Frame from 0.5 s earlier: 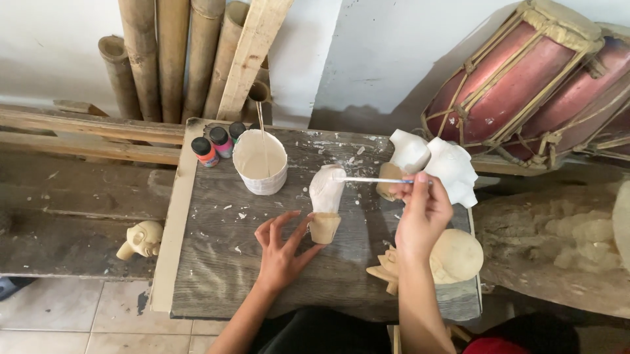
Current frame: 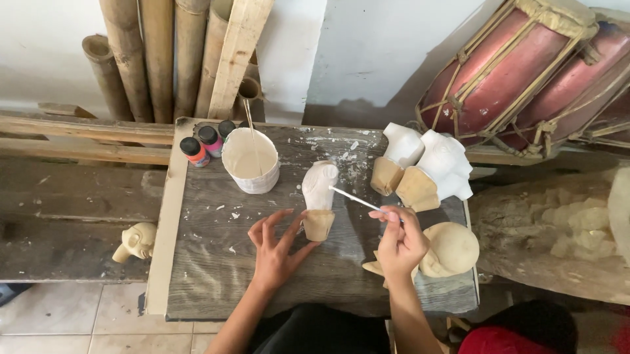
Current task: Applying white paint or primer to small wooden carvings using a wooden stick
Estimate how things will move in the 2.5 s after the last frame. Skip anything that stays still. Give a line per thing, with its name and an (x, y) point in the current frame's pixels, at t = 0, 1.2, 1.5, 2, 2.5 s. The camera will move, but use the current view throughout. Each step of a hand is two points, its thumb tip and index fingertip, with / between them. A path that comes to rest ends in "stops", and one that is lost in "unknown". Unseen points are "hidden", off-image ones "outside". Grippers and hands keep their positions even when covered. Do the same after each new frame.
right hand: (396, 211)/(383, 210) (378, 220)/(372, 213) (371, 215)/(365, 212) (384, 212)/(376, 208) (377, 223)/(371, 218)

